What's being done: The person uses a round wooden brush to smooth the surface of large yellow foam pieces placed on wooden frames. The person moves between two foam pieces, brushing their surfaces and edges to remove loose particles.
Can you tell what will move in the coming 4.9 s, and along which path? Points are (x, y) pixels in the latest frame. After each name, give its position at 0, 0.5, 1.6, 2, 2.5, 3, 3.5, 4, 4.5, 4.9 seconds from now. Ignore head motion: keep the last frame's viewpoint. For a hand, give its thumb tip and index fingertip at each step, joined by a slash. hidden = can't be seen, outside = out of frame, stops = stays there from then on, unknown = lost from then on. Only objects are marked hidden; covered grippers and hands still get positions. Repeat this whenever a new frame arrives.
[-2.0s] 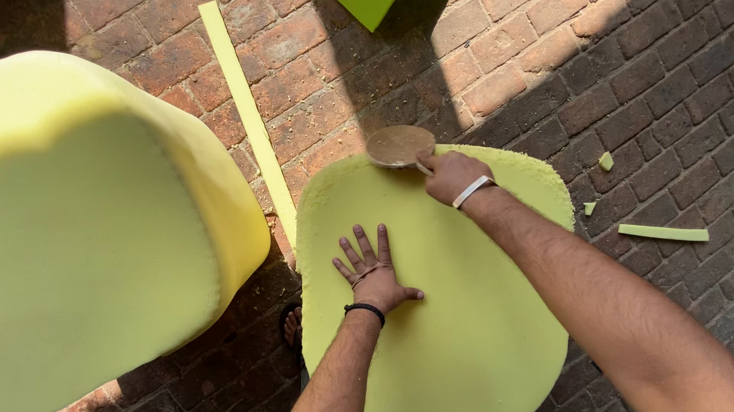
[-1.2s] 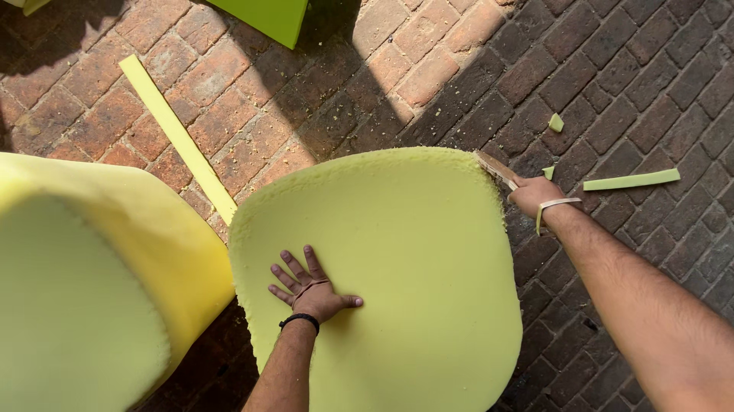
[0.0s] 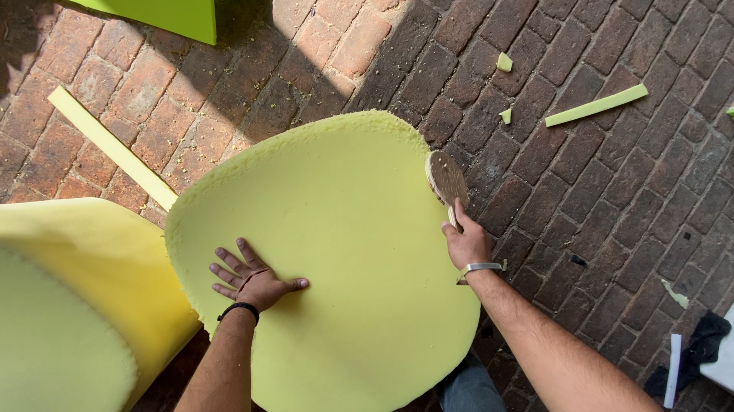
round wooden paddle brush: (447, 181) (440, 170) (430, 141) (255, 141) (321, 113) (151, 226) (153, 196) (169, 236) (388, 63) (426, 128)
left hand: (307, 280)/(235, 240) (308, 281)/(237, 240) (313, 283)/(242, 241) (314, 286)/(246, 243) (315, 285)/(253, 238) (296, 309)/(263, 264) (295, 310)/(265, 262) (299, 312)/(272, 261) (292, 304)/(268, 252) (288, 300)/(255, 255)
right hand: (443, 223)/(457, 197) (434, 220)/(448, 192) (443, 173)/(447, 151) (288, 174)/(277, 148) (338, 139)/(332, 111) (187, 238)/(173, 224) (170, 197)/(165, 188) (197, 228)/(186, 225) (413, 103)/(413, 69) (420, 175)/(439, 151)

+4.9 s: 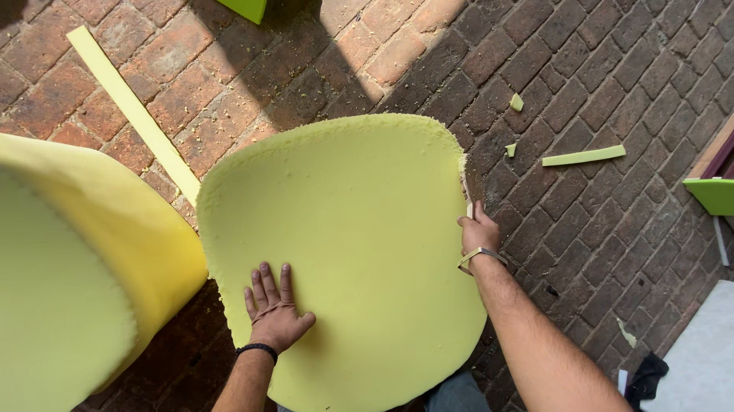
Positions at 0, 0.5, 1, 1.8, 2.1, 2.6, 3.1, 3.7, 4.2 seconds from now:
round wooden paddle brush: (471, 183) (269, 151) (447, 128) (459, 137) (378, 120) (195, 288) (205, 171) (182, 250) (94, 296)
left hand: (306, 317)/(282, 265) (311, 320)/(288, 267) (310, 318)/(290, 264) (311, 320)/(289, 266) (308, 321)/(291, 266) (307, 317)/(294, 271) (307, 318)/(288, 265) (283, 350)/(276, 315) (171, 384)/(181, 361)
right hand: (460, 222)/(476, 205) (295, 188)/(288, 162) (456, 166)/(460, 139) (466, 161)/(472, 160) (395, 145)/(399, 133) (216, 288)/(222, 277) (228, 192)/(231, 185) (222, 287)/(218, 270) (150, 379)/(158, 361)

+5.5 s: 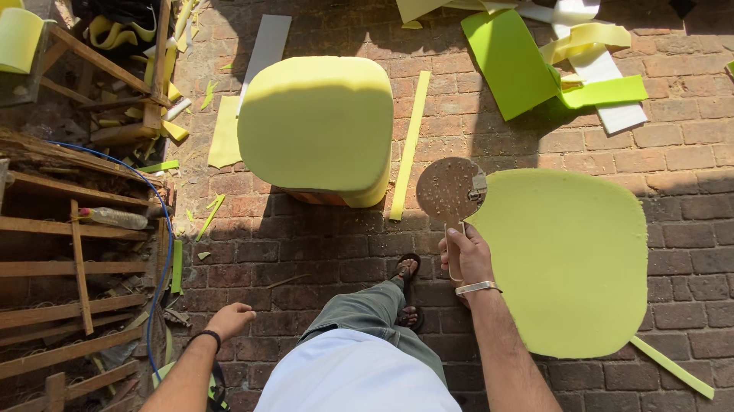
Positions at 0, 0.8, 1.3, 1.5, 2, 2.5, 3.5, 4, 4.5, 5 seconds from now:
round wooden paddle brush: (452, 195) (372, 183) (334, 177) (333, 166) (333, 177) (339, 122) (326, 196) (304, 219) (263, 228) (337, 186)
left hand: (256, 313)/(251, 308) (222, 177)/(225, 173) (267, 142)/(291, 124) (276, 149)/(307, 121) (283, 162)/(314, 129) (293, 160)/(316, 124) (287, 157)/(316, 120) stops
right hand: (451, 233)/(448, 232) (357, 202)/(356, 201) (313, 183)/(329, 186) (313, 168)/(329, 175) (309, 184)/(328, 188) (314, 133)/(334, 135) (299, 196)/(320, 201) (276, 208)/(289, 223) (236, 220)/(252, 232) (314, 185)/(331, 197)

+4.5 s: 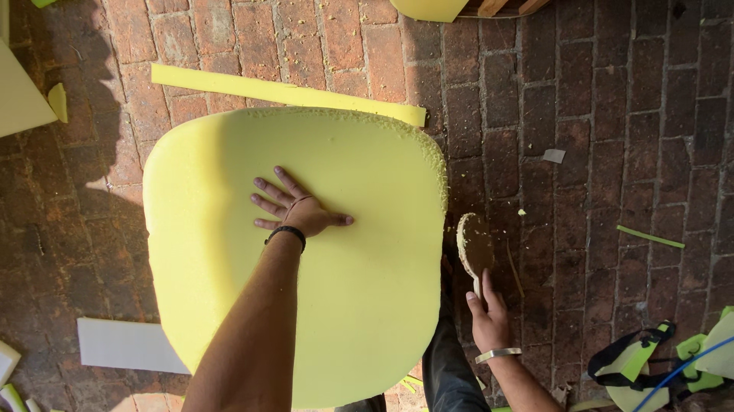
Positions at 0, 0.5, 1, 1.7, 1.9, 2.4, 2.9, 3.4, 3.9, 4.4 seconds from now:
round wooden paddle brush: (475, 246) (406, 115) (445, 204) (324, 89) (229, 102) (420, 114) (345, 101) (238, 98) (285, 90) (337, 93)
left hand: (350, 217)/(271, 171) (347, 222)/(267, 176) (344, 219)/(263, 173) (342, 221)/(263, 173) (343, 221)/(264, 170) (342, 218)/(264, 167) (342, 217)/(261, 166) (343, 205)/(263, 166) (340, 213)/(258, 163) (339, 213)/(256, 163)
right hand: (467, 290)/(485, 262) (409, 159)/(423, 128) (448, 241)/(448, 223) (348, 139)/(355, 105) (263, 123)/(257, 103) (436, 146)/(443, 130) (375, 124)/(375, 106) (264, 131)/(266, 109) (312, 121)/(311, 100) (355, 124)/(353, 111)

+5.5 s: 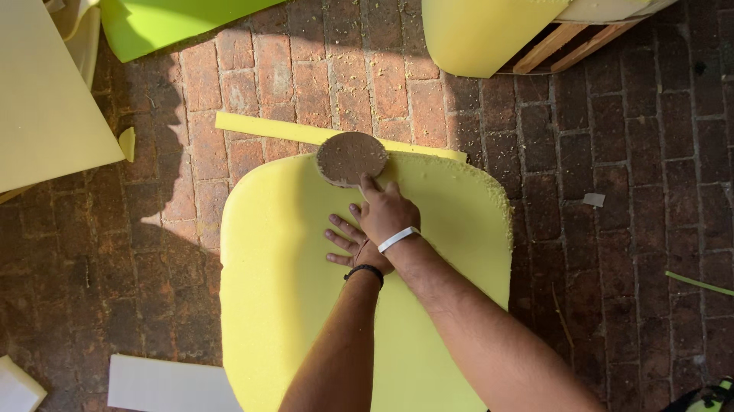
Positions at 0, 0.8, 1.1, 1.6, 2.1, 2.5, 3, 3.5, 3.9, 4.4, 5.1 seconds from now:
round wooden paddle brush: (351, 160) (379, 161) (415, 148) (436, 143) (481, 155) (433, 149) (497, 177) (512, 205) (491, 178) (432, 141) (271, 146)
left hand: (413, 239)/(349, 203) (411, 266)/(339, 218) (426, 255)/(360, 206) (428, 246)/(362, 197) (426, 246)/(357, 198) (420, 247)/(348, 199) (417, 249)/(345, 202) (417, 251)/(347, 204) (415, 266)/(352, 206) (366, 277)/(321, 216) (350, 280)/(311, 217)
right hand: (369, 208)/(369, 179) (408, 187)/(399, 166) (427, 180)/(427, 159) (447, 165)/(447, 148) (491, 167)/(489, 161) (456, 179)/(454, 159) (510, 221)/(517, 203) (505, 255)/(520, 238) (482, 222)/(498, 203) (438, 174)/(444, 151) (296, 164)/(293, 153)

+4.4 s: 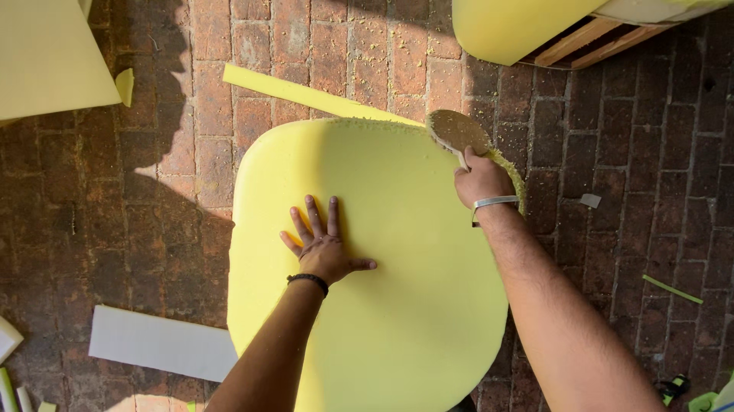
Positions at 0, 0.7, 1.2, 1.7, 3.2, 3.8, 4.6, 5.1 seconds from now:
round wooden paddle brush: (458, 134) (282, 114) (247, 145) (247, 158) (245, 200) (238, 180) (253, 147) (346, 96)
left hand: (376, 269)/(330, 200) (360, 272)/(322, 201) (354, 283)/(319, 206) stops
right hand: (459, 170)/(468, 146) (309, 139)/(304, 125) (282, 170)/(280, 155) (285, 173)/(272, 156) (298, 212)/(276, 197) (286, 203)/(270, 183) (293, 169)/(286, 144) (369, 113)/(368, 93)

